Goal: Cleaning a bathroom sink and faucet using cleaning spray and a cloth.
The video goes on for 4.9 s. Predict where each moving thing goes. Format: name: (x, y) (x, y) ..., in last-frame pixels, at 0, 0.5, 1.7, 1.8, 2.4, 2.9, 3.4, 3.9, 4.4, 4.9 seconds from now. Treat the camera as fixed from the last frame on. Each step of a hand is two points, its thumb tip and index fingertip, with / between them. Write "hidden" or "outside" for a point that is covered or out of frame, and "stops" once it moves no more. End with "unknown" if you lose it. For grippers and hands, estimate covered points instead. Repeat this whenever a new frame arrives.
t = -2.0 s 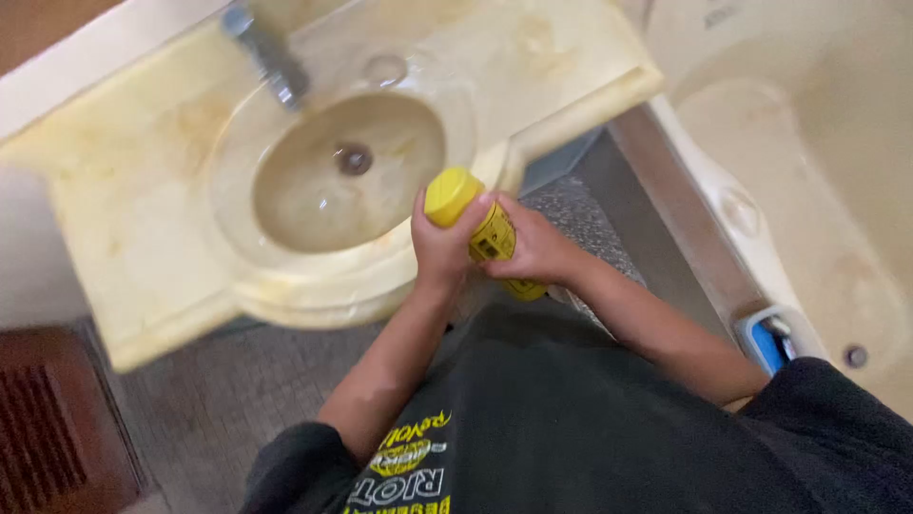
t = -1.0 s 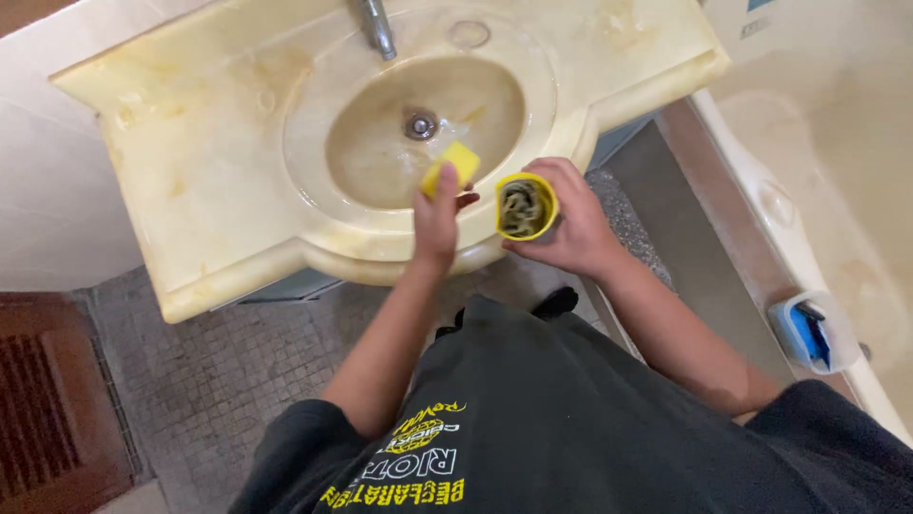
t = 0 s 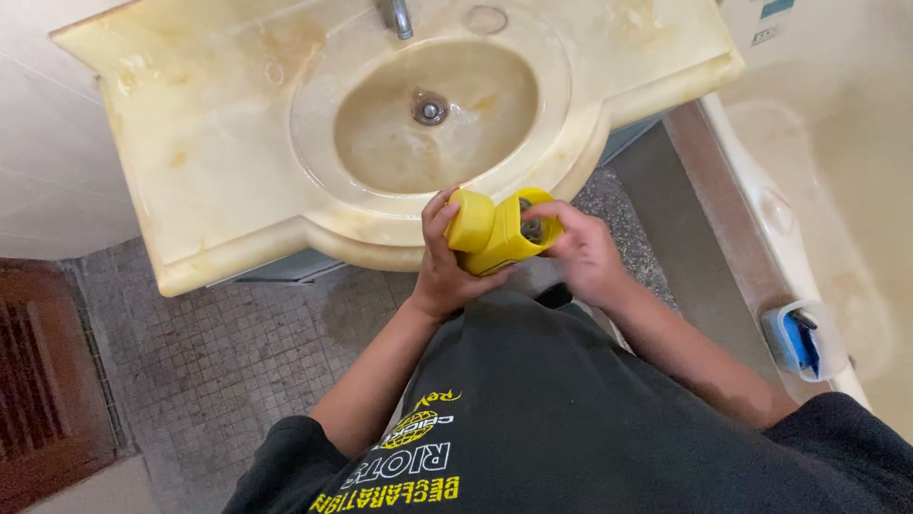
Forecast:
yellow plastic canister: (509, 237) (516, 239) (583, 127) (589, 119) (625, 174) (635, 199) (667, 227) (686, 215) (703, 207) (730, 216)
yellow canister cap: (469, 221) (478, 226) (553, 128) (560, 121) (591, 132) (599, 148) (652, 183) (666, 182) (679, 179) (709, 190)
gray cleaning cloth: (532, 226) hidden (634, 37) (636, 36) (636, 36) (636, 36) (636, 36) (636, 36) (636, 36) (640, 60)
left hand: (513, 271)/(455, 205) (506, 272)/(483, 219) (626, 136)/(565, 94) (633, 118)/(562, 86) (623, 120)/(614, 67) (637, 121)/(633, 89) (669, 164)/(658, 142) (701, 169)/(689, 163) (689, 94)/(687, 80) (618, 71)/(610, 68)
right hand: (550, 241)/(528, 218) (537, 242)/(535, 229) (631, 26)/(623, 15) (619, 104)/(597, 75) (629, 161)/(613, 104) (633, 180)/(625, 127) (670, 192)/(687, 169) (679, 185)/(705, 162) (681, 180)/(711, 152) (657, 113)/(651, 120)

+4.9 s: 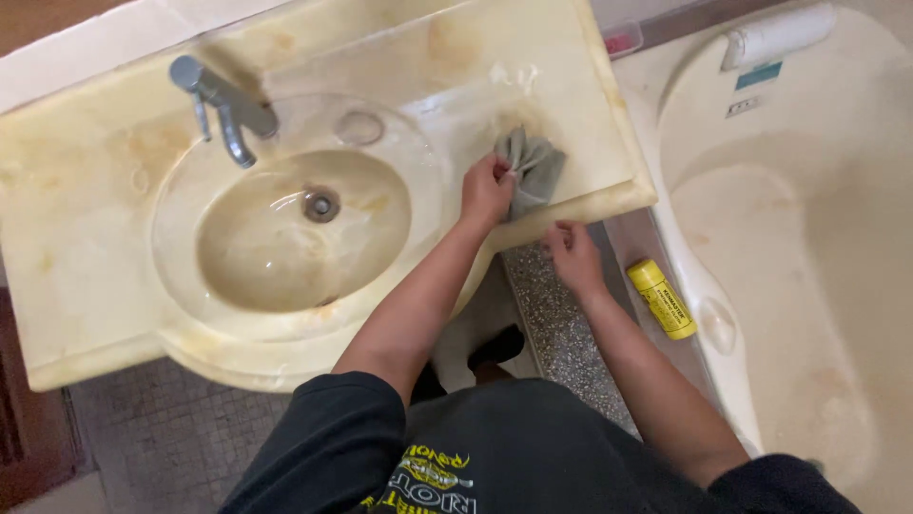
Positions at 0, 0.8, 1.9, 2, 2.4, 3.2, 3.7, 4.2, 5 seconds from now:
gray cleaning cloth: (529, 170) (234, 297) (296, 231) (295, 213) (279, 208) (279, 195) (284, 179) (269, 213) (285, 193)
left hand: (511, 174)/(504, 168) (233, 313)/(259, 303) (218, 143)/(252, 153) (253, 183)/(276, 202) (285, 191)/(294, 186) (259, 184)/(273, 202) (276, 177)/(279, 182) (258, 208)/(273, 207) (264, 167)/(282, 170)
right hand: (551, 227)/(553, 226) (259, 304)/(258, 264) (308, 225)/(312, 211) (304, 206)/(311, 190) (276, 195)/(284, 191) (297, 162)/(288, 169) (312, 171)/(296, 174) (257, 191)/(268, 186) (279, 180)/(290, 179)

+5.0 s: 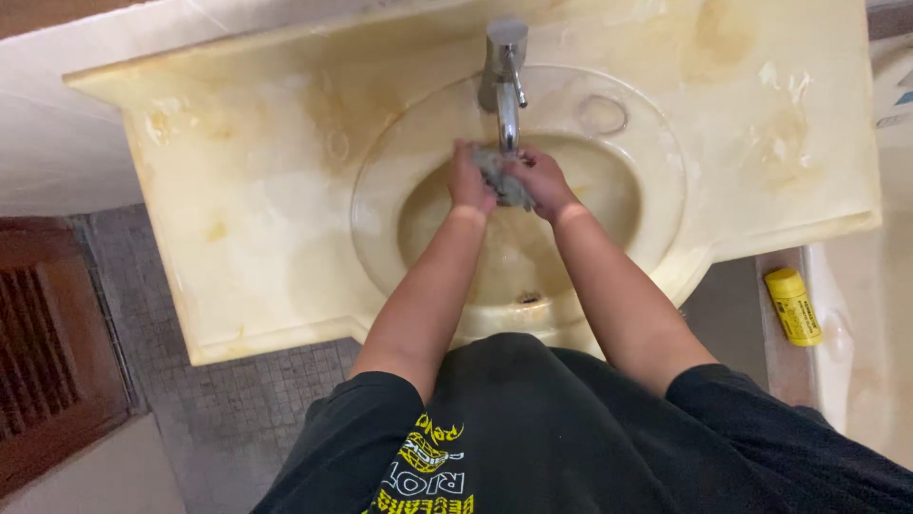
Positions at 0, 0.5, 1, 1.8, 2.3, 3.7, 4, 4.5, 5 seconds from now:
gray cleaning cloth: (501, 177) (513, 124) (504, 139) (566, 156) (556, 50) (478, 39) (485, 51) (485, 54) (486, 36)
left hand: (459, 139)/(476, 144) (500, 135)/(503, 126) (473, 171)/(477, 163) (561, 64)/(527, 76) (476, 77)/(463, 81) (482, 80)/(484, 84) (481, 79)/(481, 83) (487, 73)/(479, 84) (481, 80)/(474, 88)
right hand: (502, 162)/(501, 160) (525, 90)/(500, 103) (503, 102)/(495, 109) (555, 151)/(567, 125) (554, 58)/(555, 19) (484, 59)/(482, 31) (494, 64)/(489, 25) (501, 69)/(493, 35) (499, 52)/(493, 29)

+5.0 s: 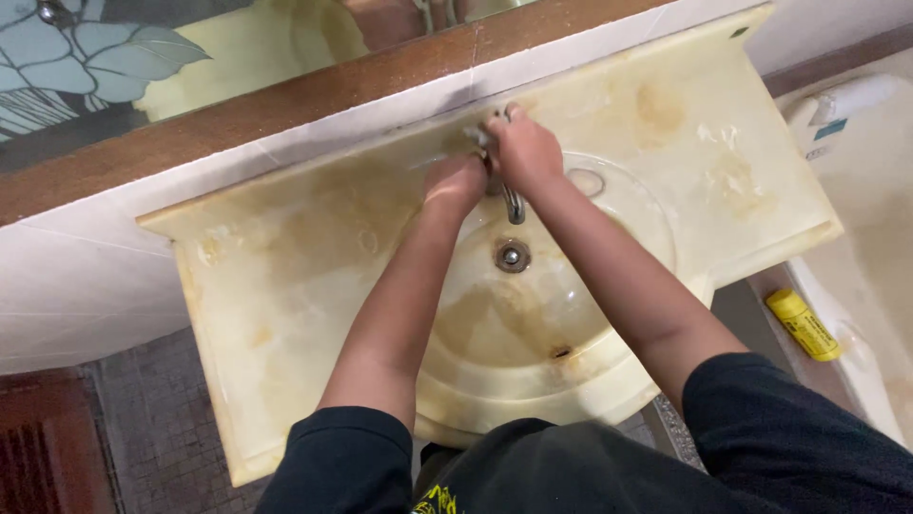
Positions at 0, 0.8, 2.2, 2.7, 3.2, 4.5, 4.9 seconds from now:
gray cleaning cloth: (485, 137) (492, 138) (505, 100) (495, 103) (523, 131) (514, 174) (527, 165)
left hand: (483, 170)/(476, 177) (482, 157)/(475, 164) (488, 159)/(475, 173) (490, 158)/(476, 173) stops
right hand: (498, 147)/(490, 131) (506, 150)/(498, 129) (514, 94)/(518, 88) (504, 105)/(501, 95) (516, 123)/(513, 107) (525, 140)/(524, 133) (532, 143)/(524, 143)

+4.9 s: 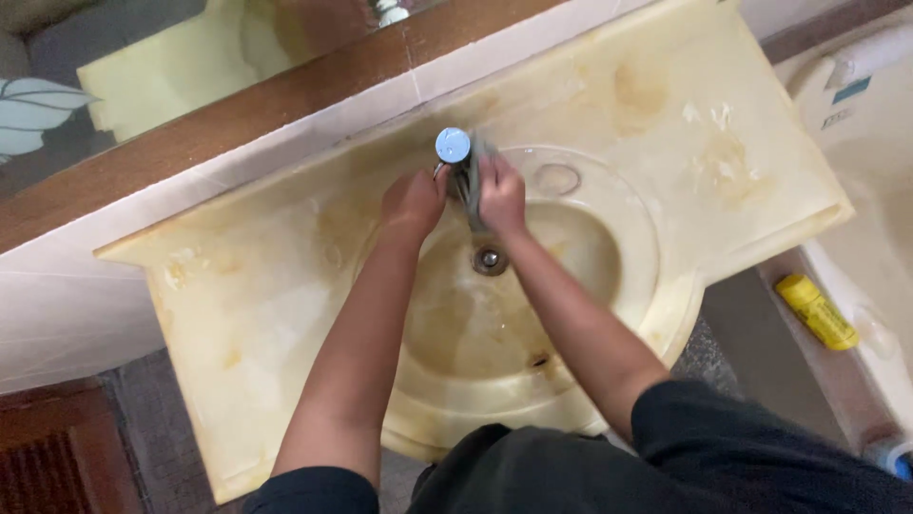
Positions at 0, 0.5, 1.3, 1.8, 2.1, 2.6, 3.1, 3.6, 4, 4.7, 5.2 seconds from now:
gray cleaning cloth: (479, 174) (469, 176) (473, 177) (471, 217) (474, 156) (470, 159) (464, 125) (466, 174) (392, 198) (413, 146) (421, 151)
chrome faucet lever handle: (452, 147) (445, 136) (441, 140) (442, 137) (441, 139) (443, 140) (441, 149) (432, 137) (414, 136) stops
left hand: (446, 168)/(434, 187) (442, 159)/(432, 178) (440, 162)/(428, 181) (440, 160)/(430, 181) (441, 163)/(432, 185) (443, 163)/(436, 185) (447, 164)/(442, 187) (458, 203)/(449, 190) (373, 179)/(389, 180) (406, 138)/(402, 123) (402, 135)/(402, 128)
right hand: (482, 152)/(477, 150) (476, 152)/(470, 158) (472, 156)/(471, 160) (468, 178)/(464, 179) (478, 143)/(478, 151) (460, 128)/(456, 134) (454, 147)/(458, 132) (443, 177)/(465, 160) (423, 140)/(433, 112) (416, 126)/(423, 117) (416, 124)/(425, 120)

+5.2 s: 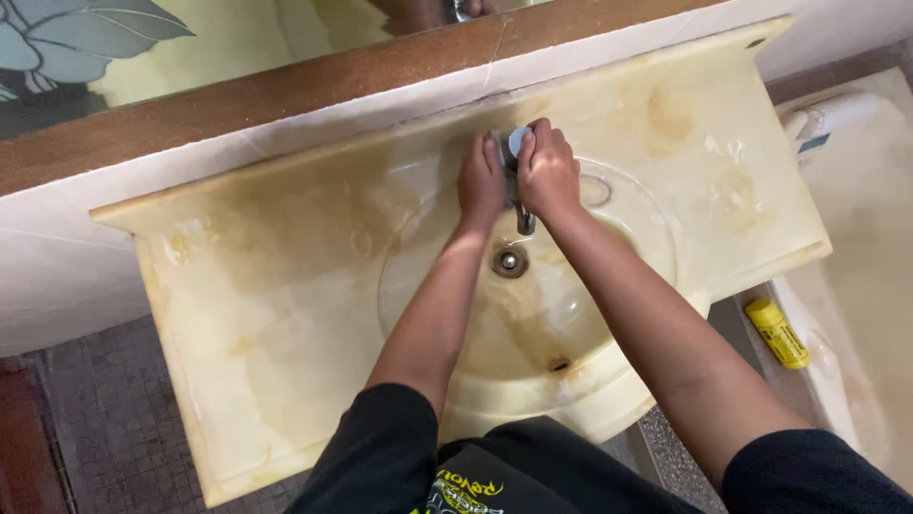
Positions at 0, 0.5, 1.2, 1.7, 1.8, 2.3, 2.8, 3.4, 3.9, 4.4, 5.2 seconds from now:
gray cleaning cloth: (504, 160) (503, 171) (501, 189) (488, 166) (491, 177) (485, 200) (492, 164) (487, 196) (498, 186) stops
left hand: (490, 142)/(485, 135) (486, 137)/(488, 136) (486, 165)/(483, 161) (481, 156)/(477, 152) (485, 167)/(479, 158) (480, 160)/(481, 161) (492, 123)/(492, 136) (482, 154)/(482, 161) (484, 150)/(488, 151) (486, 168)/(483, 164) (480, 157)/(486, 155)

